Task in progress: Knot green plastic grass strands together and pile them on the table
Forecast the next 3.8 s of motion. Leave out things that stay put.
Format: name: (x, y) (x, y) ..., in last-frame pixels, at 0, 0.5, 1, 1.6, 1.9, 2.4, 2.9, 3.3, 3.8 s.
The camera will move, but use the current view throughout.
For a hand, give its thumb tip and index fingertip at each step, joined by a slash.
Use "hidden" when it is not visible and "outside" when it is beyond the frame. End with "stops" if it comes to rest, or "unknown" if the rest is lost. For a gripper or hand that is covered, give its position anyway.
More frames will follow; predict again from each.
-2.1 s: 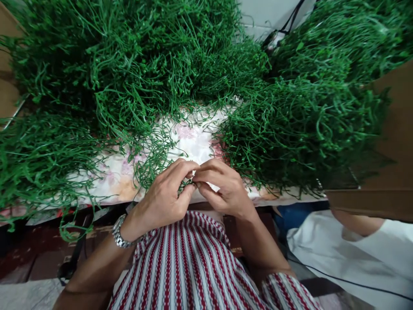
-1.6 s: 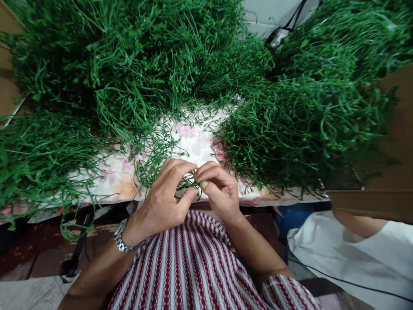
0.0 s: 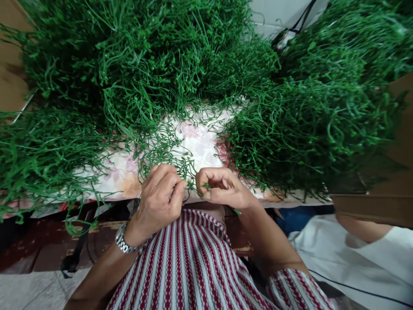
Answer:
green plastic grass sprig: (194, 183) (194, 177) (191, 177) (187, 183) (187, 184) (185, 185) (187, 182) (181, 178) (186, 178)
left hand: (182, 181)/(182, 188) (180, 179)/(179, 188) (176, 175)/(177, 184) (182, 183)/(187, 188) (182, 184)/(187, 190) (182, 184)/(186, 190) (180, 180)/(185, 186) (176, 174)/(179, 178) (181, 178)/(185, 185)
right hand: (203, 194)/(207, 193) (205, 185)/(206, 185) (200, 181)/(208, 190) (188, 200)/(188, 187) (192, 187)/(190, 185) (189, 187)/(189, 185) (192, 184)/(188, 181) (185, 177)/(182, 170) (191, 180)/(190, 180)

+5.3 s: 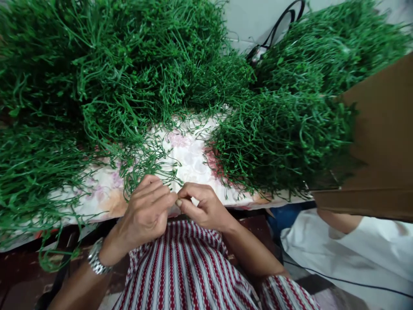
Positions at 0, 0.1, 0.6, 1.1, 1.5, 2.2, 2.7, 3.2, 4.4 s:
green plastic grass sprig: (177, 201) (179, 210) (357, 92) hidden hidden hidden hidden hidden hidden
green plastic grass sprig: hidden hidden (166, 188) (167, 174) (174, 187) (174, 189) (172, 185) (171, 188) (176, 198)
left hand: (167, 198)/(177, 207) (162, 204)/(164, 220) (155, 195)/(164, 194) (167, 170)/(169, 170) (176, 178)/(188, 171) (173, 191)/(178, 189) (166, 188)/(170, 195) (167, 185)/(169, 189) (165, 207)/(162, 225)
right hand: (179, 201)/(180, 206) (182, 220)/(185, 226) (384, 82)/(375, 85) unknown

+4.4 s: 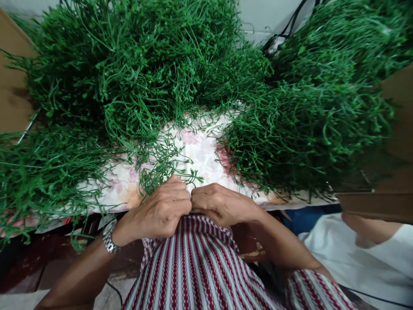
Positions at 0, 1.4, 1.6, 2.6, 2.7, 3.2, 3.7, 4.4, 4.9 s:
green plastic grass sprig: (190, 194) (175, 183) (176, 183) (189, 186) (189, 185) (189, 185) (190, 194) (187, 201) (184, 196)
left hand: (180, 202)/(177, 219) (173, 175)/(183, 172) (151, 169)/(159, 168) (177, 188)/(177, 193) (179, 189)/(179, 194) (179, 189)/(188, 178) (183, 193)/(189, 194) (179, 193)/(177, 203) (177, 185)/(177, 194)
right hand: (202, 205)/(202, 215) (176, 190)/(174, 183) (179, 186)/(178, 184) (210, 195)/(206, 188) (202, 188)/(196, 180) (197, 188)/(193, 185) (196, 190)/(192, 191) (194, 192)/(193, 197) (182, 187)/(179, 189)

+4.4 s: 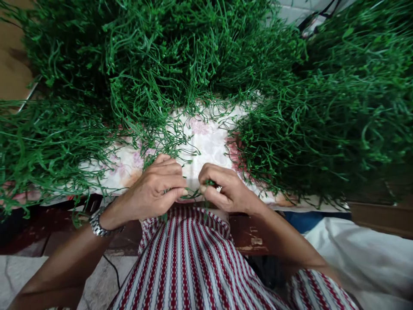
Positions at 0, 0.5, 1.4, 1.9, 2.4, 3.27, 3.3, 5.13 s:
green plastic grass sprig: (194, 194) (192, 189) (182, 192) (174, 193) (177, 196) (173, 186) (173, 186) (180, 206)
left hand: (186, 185)/(183, 195) (184, 176)/(183, 185) (183, 184)/(183, 185) (174, 181)/(181, 172) (170, 188)/(171, 190) (166, 182)/(170, 177) (166, 182)/(170, 177) unknown
right hand: (202, 186)/(201, 190) (191, 179)/(186, 180) (185, 187)/(171, 177) (181, 187)/(175, 186) (181, 187)/(174, 185) (180, 187)/(174, 179) (180, 187)/(174, 180) (182, 205)/(185, 208)

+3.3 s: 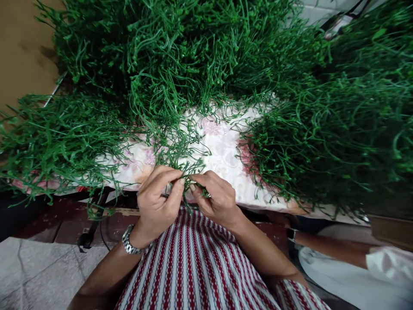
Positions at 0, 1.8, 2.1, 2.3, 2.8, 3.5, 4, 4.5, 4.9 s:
green plastic grass sprig: (187, 185) (193, 205) (398, 150) outside hidden hidden hidden hidden hidden
right hand: (193, 187)/(188, 179) (195, 205)/(198, 208) (391, 141)/(383, 142) outside (268, 179)/(261, 162) (192, 188)/(193, 185) (192, 187)/(189, 187) (191, 184)/(190, 187) (189, 189)/(189, 190)

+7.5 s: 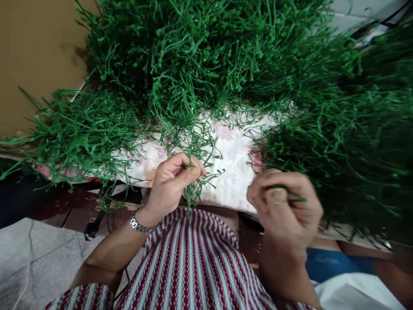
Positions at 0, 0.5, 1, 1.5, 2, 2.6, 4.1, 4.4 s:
green plastic grass sprig: (281, 189) (212, 194) (209, 192) (206, 204) (224, 189) (209, 192) (206, 187) (207, 186)
green plastic grass strand: (192, 177) (203, 181) (194, 184) (194, 208) (174, 206) (180, 193) (189, 177) (191, 176)
left hand: (203, 168)/(197, 173) (206, 174)/(207, 166) (204, 190)/(208, 189) (199, 202)/(197, 214) (198, 194)/(206, 199) (202, 197)/(209, 193) (209, 175)/(205, 183) (210, 174)/(208, 181)
right hand: (267, 187)/(261, 185) (208, 196)/(205, 195) (211, 193)/(208, 194) (221, 206)/(213, 212) (239, 198)/(237, 202) (216, 192)/(205, 184) (211, 195)/(206, 198) (212, 195)/(207, 198)

